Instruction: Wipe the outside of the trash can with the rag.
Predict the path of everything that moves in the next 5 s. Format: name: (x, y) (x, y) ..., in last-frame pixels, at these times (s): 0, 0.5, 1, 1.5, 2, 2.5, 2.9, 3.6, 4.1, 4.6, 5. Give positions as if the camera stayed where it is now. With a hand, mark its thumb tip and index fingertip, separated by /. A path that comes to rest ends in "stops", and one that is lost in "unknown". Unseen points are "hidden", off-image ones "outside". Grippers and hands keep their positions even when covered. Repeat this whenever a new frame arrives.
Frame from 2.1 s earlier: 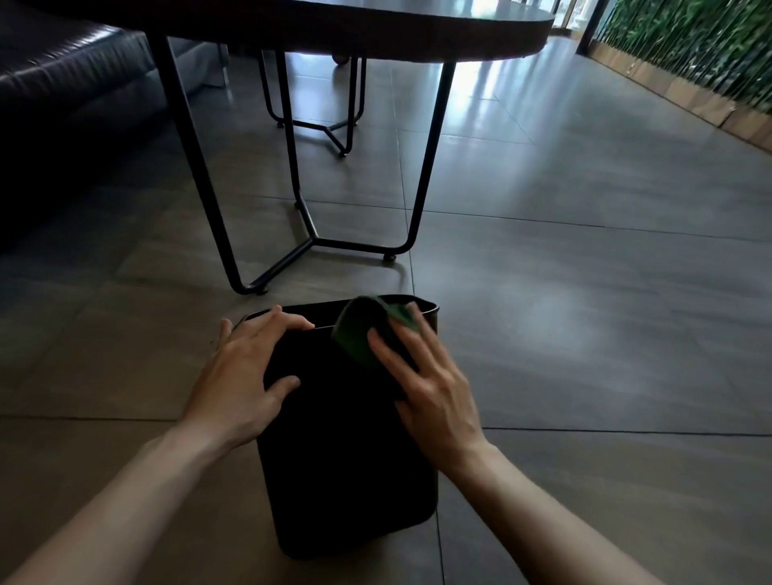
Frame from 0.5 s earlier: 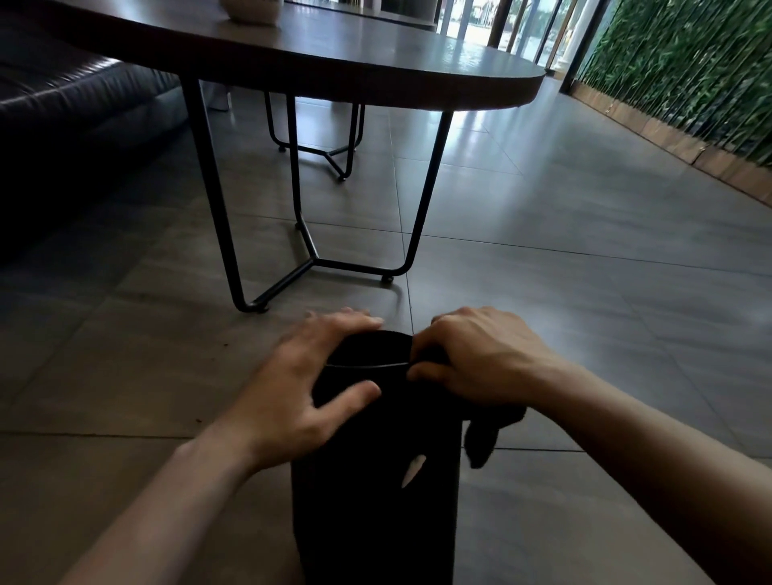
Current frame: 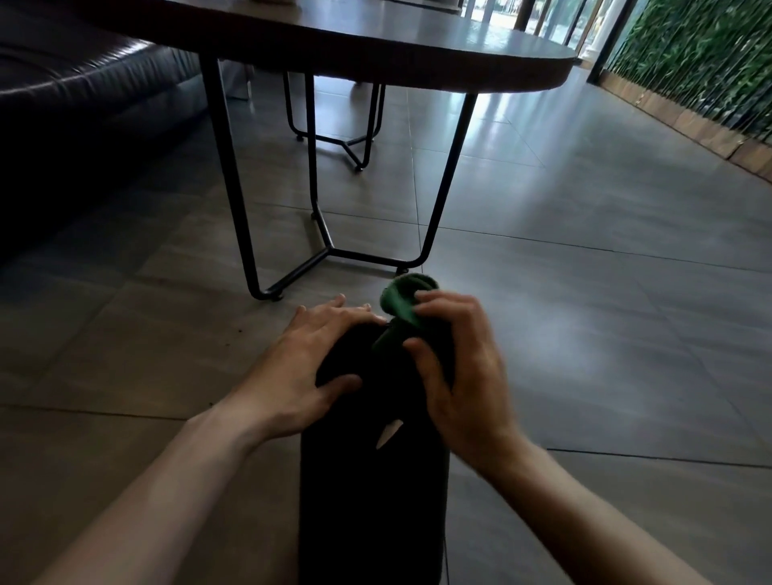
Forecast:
green rag: (410, 314) (400, 476) (401, 455) (396, 362) (406, 338) (406, 333) (396, 415) (399, 332) (401, 364) (396, 545) (407, 475)
left hand: (361, 376)/(382, 317) (351, 371)/(376, 312) (340, 370)/(370, 311) (343, 367)/(378, 308) (347, 371)/(382, 311) (346, 370)/(377, 310) (335, 368)/(365, 311) (342, 364)/(373, 306) (357, 366)/(391, 313) (358, 373)/(390, 317) (364, 382)/(403, 327)
right hand: (412, 338)/(416, 309) (391, 536)/(347, 522) (385, 530)/(346, 506) (399, 406)/(374, 383) (412, 374)/(397, 336) (412, 373)/(398, 331) (381, 453)/(353, 431) (402, 370)/(389, 323) (415, 408)/(398, 369) outside/(361, 578) (401, 511)/(371, 496)

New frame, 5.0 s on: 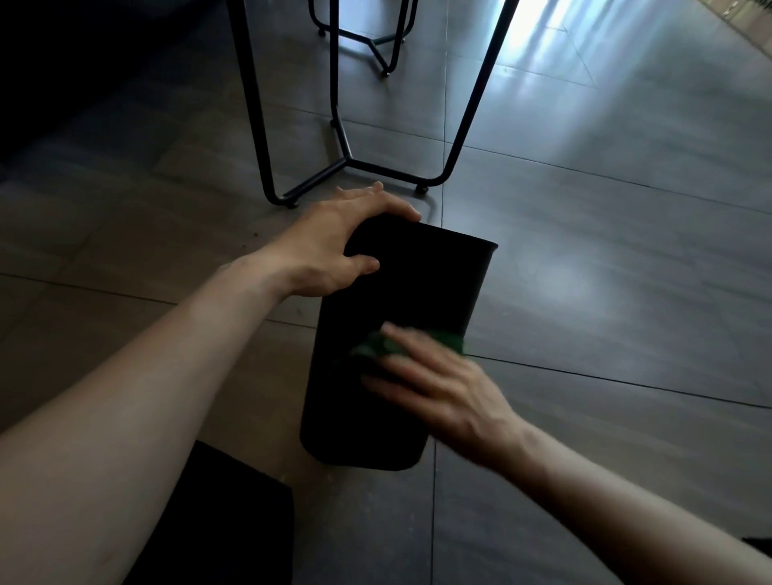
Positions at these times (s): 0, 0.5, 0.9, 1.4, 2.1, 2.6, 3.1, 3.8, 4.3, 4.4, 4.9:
green rag: (408, 350) (405, 382) (407, 367) (406, 271) (352, 405) (367, 356) (382, 325) (393, 396) (403, 296) (351, 401) (398, 352)
left hand: (374, 263)/(417, 208) (376, 263)/(419, 208) (368, 256)/(405, 198) (363, 246)/(403, 192) (369, 253)/(404, 194) (373, 257)/(417, 204) (371, 251)/(413, 203) (362, 253)/(399, 204) stops
right hand: (399, 378)/(373, 364) (391, 413)/(361, 407) (389, 414)/(366, 406) (398, 320)/(391, 273) (349, 446)/(310, 425) (352, 395)/(320, 372) (361, 366)/(336, 339) (373, 431)/(340, 425) (366, 342)/(342, 317) (344, 431)/(310, 424) (367, 397)/(333, 384)

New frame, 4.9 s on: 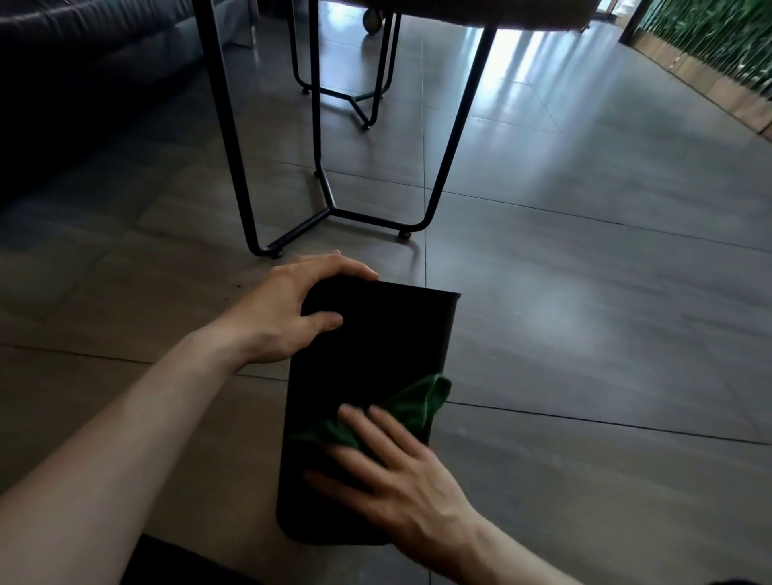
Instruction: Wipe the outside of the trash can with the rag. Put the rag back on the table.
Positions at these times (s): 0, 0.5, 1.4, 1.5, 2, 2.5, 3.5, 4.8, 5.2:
black trash can: (362, 410) (360, 407) (353, 413) (350, 415) (335, 401) (351, 366) (376, 344) (367, 351) (376, 356)
green rag: (380, 419) (384, 320) (544, 317) (541, 301) (475, 351) (482, 370) (494, 273) (461, 304) (462, 303)
left hand: (336, 318)/(372, 272) (339, 315)/(374, 269) (325, 323)/(367, 280) (323, 325)/(367, 286) (308, 323)/(341, 291) (358, 304)/(353, 256) (350, 359)/(347, 263) (337, 370)/(328, 272) (345, 366)/(336, 280)
right hand: (348, 471)/(312, 459) (383, 365)/(367, 329) (529, 291)/(542, 282) (517, 279)/(533, 266) (447, 334)/(438, 326) (404, 291)/(403, 290) (497, 246)/(501, 235) (449, 340)/(443, 310) (456, 353)/(449, 309)

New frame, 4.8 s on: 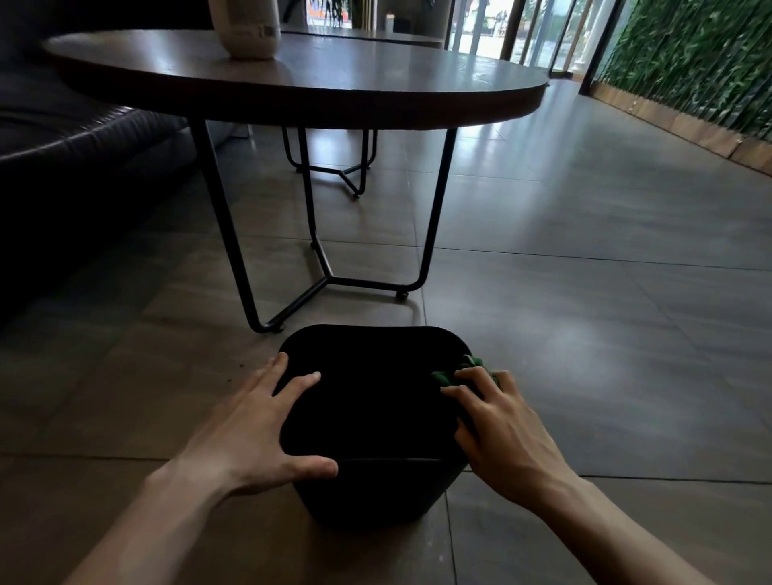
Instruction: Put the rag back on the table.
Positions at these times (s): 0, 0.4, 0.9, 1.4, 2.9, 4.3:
green rag: (461, 376) (461, 375) (433, 430) (521, 299) hidden (420, 11)
left hand: (339, 468)/(324, 360) (347, 462)/(333, 367) (427, 485)/(431, 352) (402, 421)/(480, 234) unknown
right hand: (453, 417)/(444, 383) (462, 429)/(449, 383) (409, 481)/(429, 391) (638, 353)/(511, 226) unknown

